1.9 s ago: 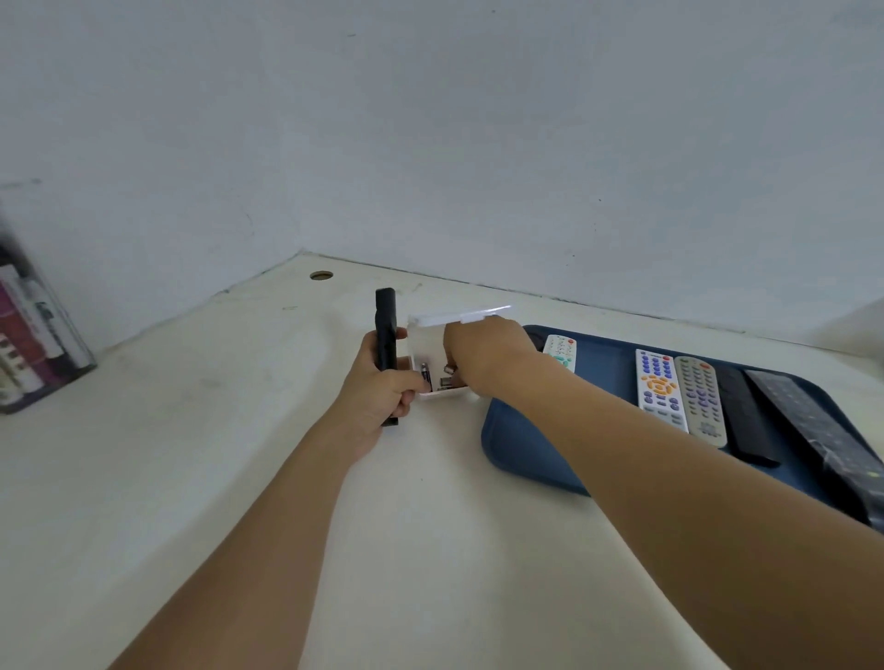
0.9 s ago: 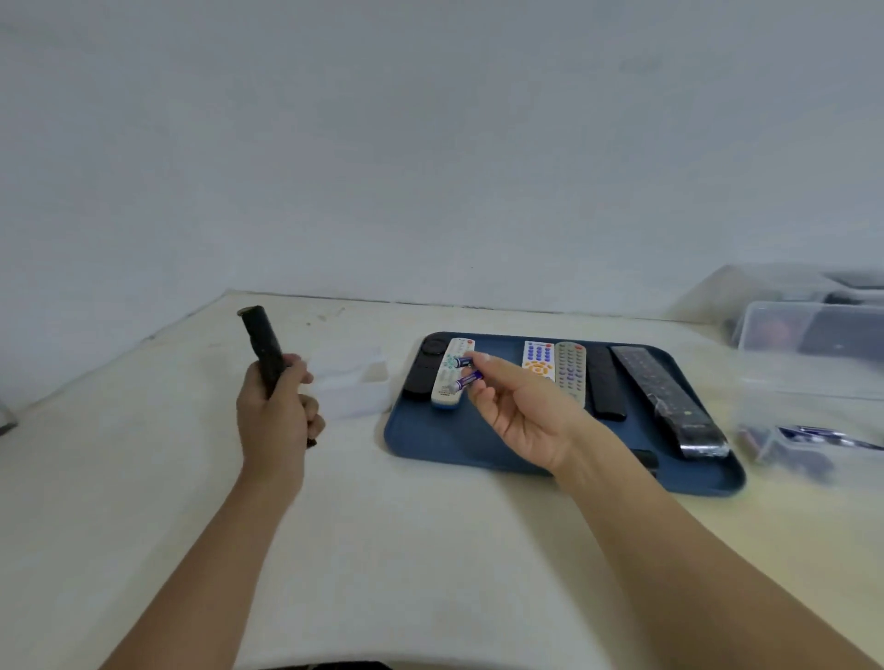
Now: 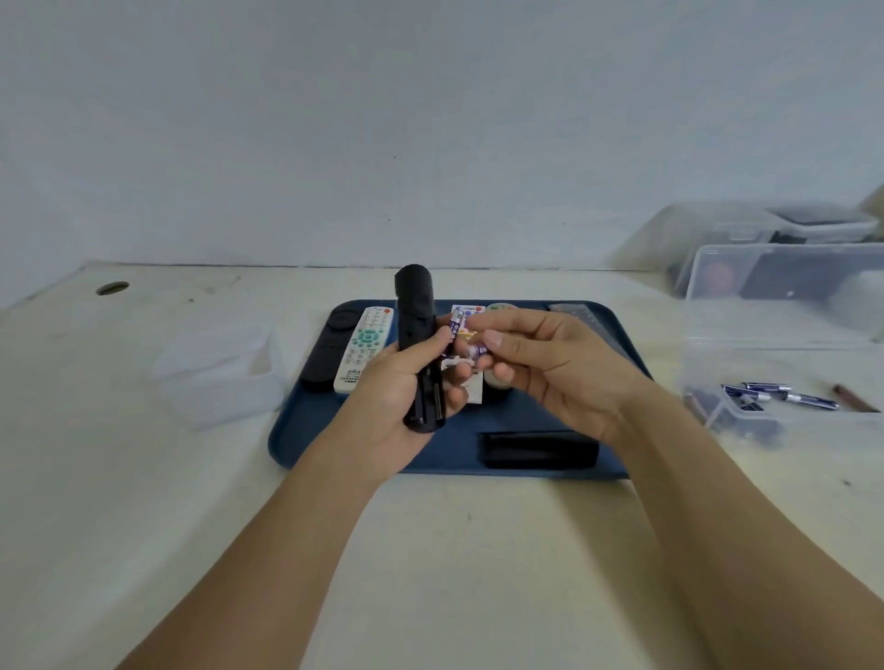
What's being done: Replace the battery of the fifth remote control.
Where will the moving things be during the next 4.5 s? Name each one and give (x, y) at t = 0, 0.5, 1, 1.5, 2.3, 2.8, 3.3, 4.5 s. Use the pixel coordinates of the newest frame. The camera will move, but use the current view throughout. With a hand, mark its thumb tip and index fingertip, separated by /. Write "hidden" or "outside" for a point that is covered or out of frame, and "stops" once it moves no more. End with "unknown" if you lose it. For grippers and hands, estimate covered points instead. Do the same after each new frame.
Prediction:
slim black remote control: (420, 348) (403, 352) (407, 356) (421, 363) (411, 360) (390, 348) (406, 342) (402, 322)
dark blue battery: (479, 351) (469, 341) (474, 340) (440, 386) (426, 412) (420, 404) (415, 396) (467, 333)
dark blue battery: (454, 327) (435, 329) (434, 330) (434, 332) (435, 336) (419, 339) (435, 331) (471, 318)
left hand: (456, 330)/(467, 325) (437, 328)/(449, 320) (441, 332)/(450, 323) (452, 337)/(463, 348) (442, 335)/(454, 343) (423, 323)/(436, 328) (439, 315)/(455, 318) (446, 336)/(450, 323)
right hand: (486, 343)/(465, 327) (469, 358)/(450, 322) (477, 349)/(468, 330) (453, 370)/(449, 367) (426, 376)/(415, 372) (409, 384)/(396, 369) (453, 318)/(452, 283) (486, 315)/(494, 305)

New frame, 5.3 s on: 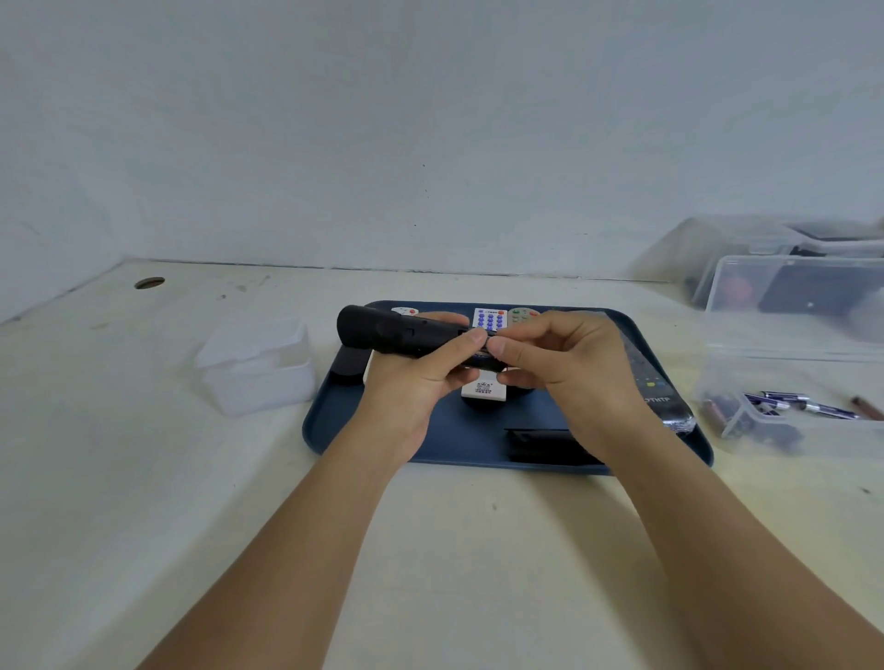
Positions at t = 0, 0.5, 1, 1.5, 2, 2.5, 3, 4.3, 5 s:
slim black remote control: (421, 337) (424, 335) (415, 342) (422, 343) (428, 346) (459, 349) (453, 344) (483, 324) (487, 328)
black battery cover: (550, 445) (550, 445) (550, 445) (563, 448) (567, 441) (498, 367) (496, 355) (540, 327) (544, 328)
dark blue battery: (492, 349) (490, 362) (478, 362) (476, 359) (481, 364) hidden hidden hidden hidden
left hand: (482, 335)/(472, 325) (482, 345)/(478, 329) (471, 344)/(463, 328) (439, 307)/(471, 334) (443, 310)/(474, 339) (469, 304)/(506, 325) (512, 372)/(506, 329) (492, 321)/(506, 286) (506, 333)/(510, 299)
right hand: (494, 346)/(496, 342) (511, 351)/(502, 339) (537, 434)/(545, 411) (548, 457)/(540, 429) (559, 460)/(557, 427) (504, 333)/(485, 338) (511, 323)/(500, 337) (524, 302)/(527, 302) (509, 312)/(523, 304)

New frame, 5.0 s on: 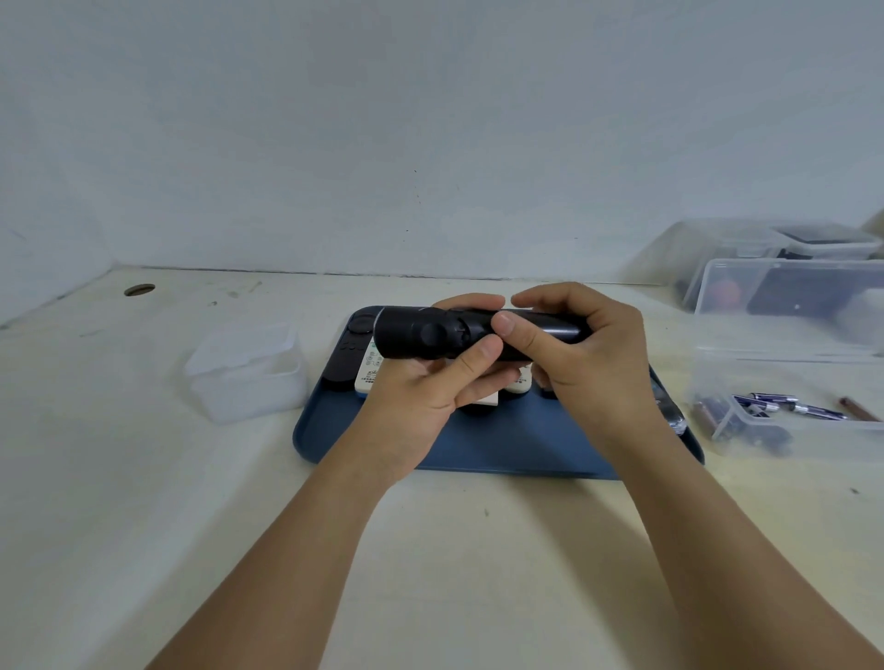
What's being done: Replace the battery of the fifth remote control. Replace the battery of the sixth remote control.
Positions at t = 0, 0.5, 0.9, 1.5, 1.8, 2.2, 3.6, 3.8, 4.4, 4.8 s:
slim black remote control: (477, 333) (470, 324) (464, 330) (465, 336) (453, 334) (466, 329) (436, 329) (452, 340) (424, 360) (422, 370)
black battery cover: (532, 333) (513, 325) (504, 327) (501, 336) (492, 336) (497, 324) hidden hidden hidden hidden
blue and white remote control: (370, 366) (370, 366) (370, 366) (370, 366) (370, 366) (370, 366) (370, 366) (370, 366) (384, 343) (388, 301)
left hand: (495, 338)/(500, 304) (480, 330)/(481, 297) (491, 335)/(482, 301) (481, 338)/(485, 312) (474, 331)/(477, 310) (406, 296)/(427, 300) (401, 315)/(394, 298) (387, 336)/(366, 318) (382, 354)/(372, 356) (365, 323)/(388, 331)
right hand: (498, 317)/(513, 308) (531, 309)/(510, 303) (519, 309)/(508, 297) (506, 313)/(498, 310) (501, 311)/(494, 313) (538, 314)/(538, 299) (470, 347)/(470, 350) (457, 362)/(468, 372) (405, 410)/(429, 412) (421, 358)/(434, 356)

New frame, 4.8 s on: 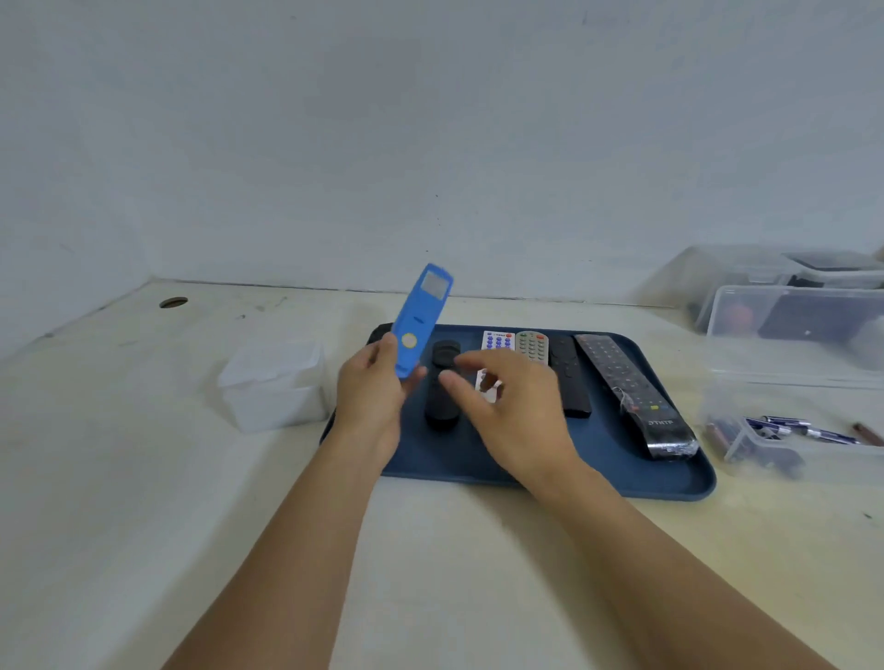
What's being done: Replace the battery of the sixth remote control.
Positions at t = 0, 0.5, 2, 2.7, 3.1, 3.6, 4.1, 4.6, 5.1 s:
blue and white remote control: (420, 321) (485, 338) (484, 351) (475, 358) (474, 355) (473, 360) (476, 367) (469, 350) (454, 345)
blue battery cover: (409, 347) (488, 377) (574, 464) stops
dark blue battery: hidden hidden (483, 379) (482, 389) (476, 386) (481, 389) (484, 402) (525, 348) hidden
dark blue battery: hidden hidden (493, 376) (488, 382) (485, 385) (486, 382) (487, 379) (488, 376) (488, 349)
left hand: (389, 338)/(411, 346) (489, 364)/(473, 359) (470, 352)/(486, 336) (468, 346)/(480, 341) (464, 345)/(471, 333) (460, 344)/(478, 332) (464, 349)/(473, 349) (473, 348)/(479, 328) (501, 371)/(473, 320)
right hand: (444, 373)/(455, 372) (463, 412)/(485, 338) (489, 403)/(508, 375) (483, 372)/(477, 382) (491, 374)/(477, 368) (486, 371)/(475, 367) (488, 366)/(486, 387) (533, 336)/(531, 325) (504, 341)/(494, 357)

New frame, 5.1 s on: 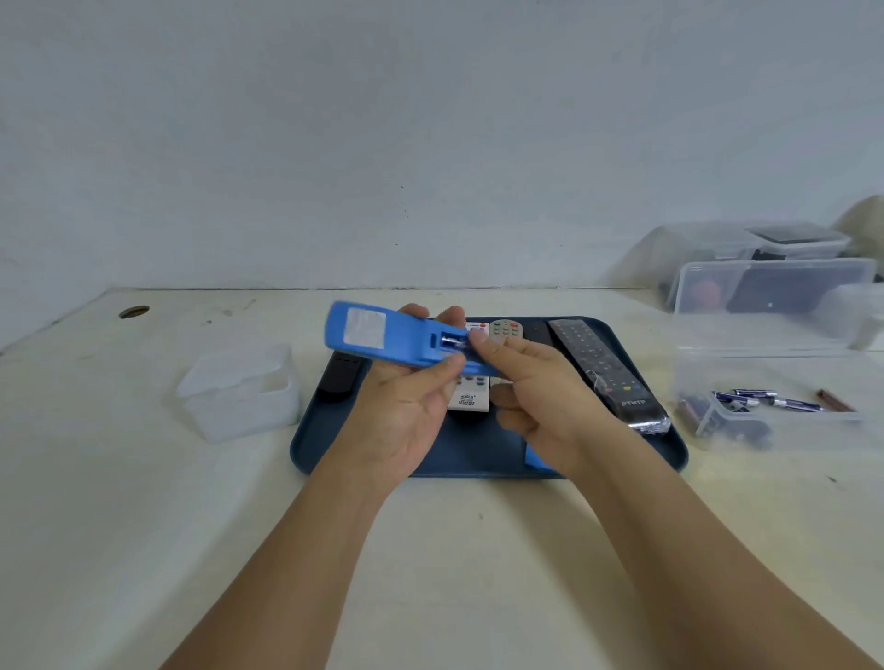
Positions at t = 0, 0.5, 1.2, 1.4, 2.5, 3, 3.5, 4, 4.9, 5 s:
blue and white remote control: (412, 340) (467, 418) (471, 406) (472, 408) (472, 409) (478, 415) (219, 374) (148, 437) (183, 437) (185, 437)
small translucent lidded box: (240, 391) (240, 391) (240, 391) (240, 391) (240, 391) (240, 391) (240, 391) (240, 391) (265, 379) (272, 379)
dark blue battery: hidden hidden (514, 360) (514, 363) (656, 336) (748, 401) hidden hidden hidden hidden
dark blue battery: (454, 341) (483, 366) (475, 355) (476, 358) (667, 344) (774, 402) hidden hidden hidden hidden
left hand: (470, 363)/(438, 313) (480, 352)/(510, 380) (465, 351)/(494, 339) (467, 354)/(494, 342) (469, 354)/(499, 358) (478, 358)/(509, 361) (259, 323)/(246, 328) (195, 377)/(176, 398) (228, 416)/(203, 407) (231, 417)/(209, 405)
right hand: (472, 332)/(463, 349) (502, 315)/(499, 311) (488, 337)/(475, 338) (487, 341)/(475, 344) (635, 320)/(636, 316) (762, 373)/(729, 371) (363, 388)/(329, 386) (274, 379)/(251, 344) (307, 394)/(301, 404) (301, 395)/(306, 404)

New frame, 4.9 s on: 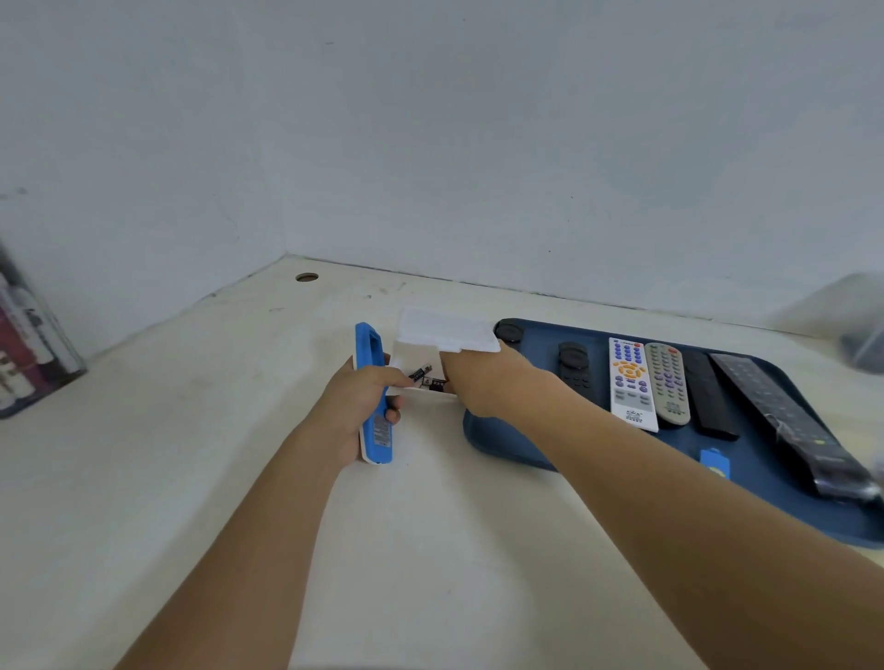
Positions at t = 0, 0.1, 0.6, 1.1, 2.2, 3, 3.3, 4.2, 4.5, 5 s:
blue and white remote control: (374, 392) (375, 393) (373, 395) (352, 390) (615, 402) (642, 431) (637, 436) (635, 429) (626, 423) (625, 422)
small translucent lidded box: (439, 356) (441, 357) (425, 364) stops
dark blue battery: hidden hidden (426, 352) (530, 357) (668, 373) (652, 388) (645, 389) (634, 385) (623, 381) hidden
dark blue battery: hidden hidden (467, 386) (553, 389) (685, 418) (676, 403) (668, 405) (667, 363) (650, 362) (634, 370)
left hand: (412, 383)/(392, 370) (414, 384)/(394, 370) (400, 353)/(383, 375) (380, 360)/(358, 368) (660, 348)/(654, 374) (653, 360)/(677, 388) (651, 349)/(684, 397) (641, 360)/(655, 379) (622, 355)/(632, 373) (621, 370)/(631, 376)
right hand: (473, 378)/(473, 385) (465, 377)/(469, 386) (434, 356)/(445, 357) (534, 367)/(516, 373) (659, 382)/(659, 365) (658, 359)/(656, 361) (654, 360)/(649, 361) (677, 370)/(658, 352) (663, 368)/(665, 364) (634, 383)/(633, 393)

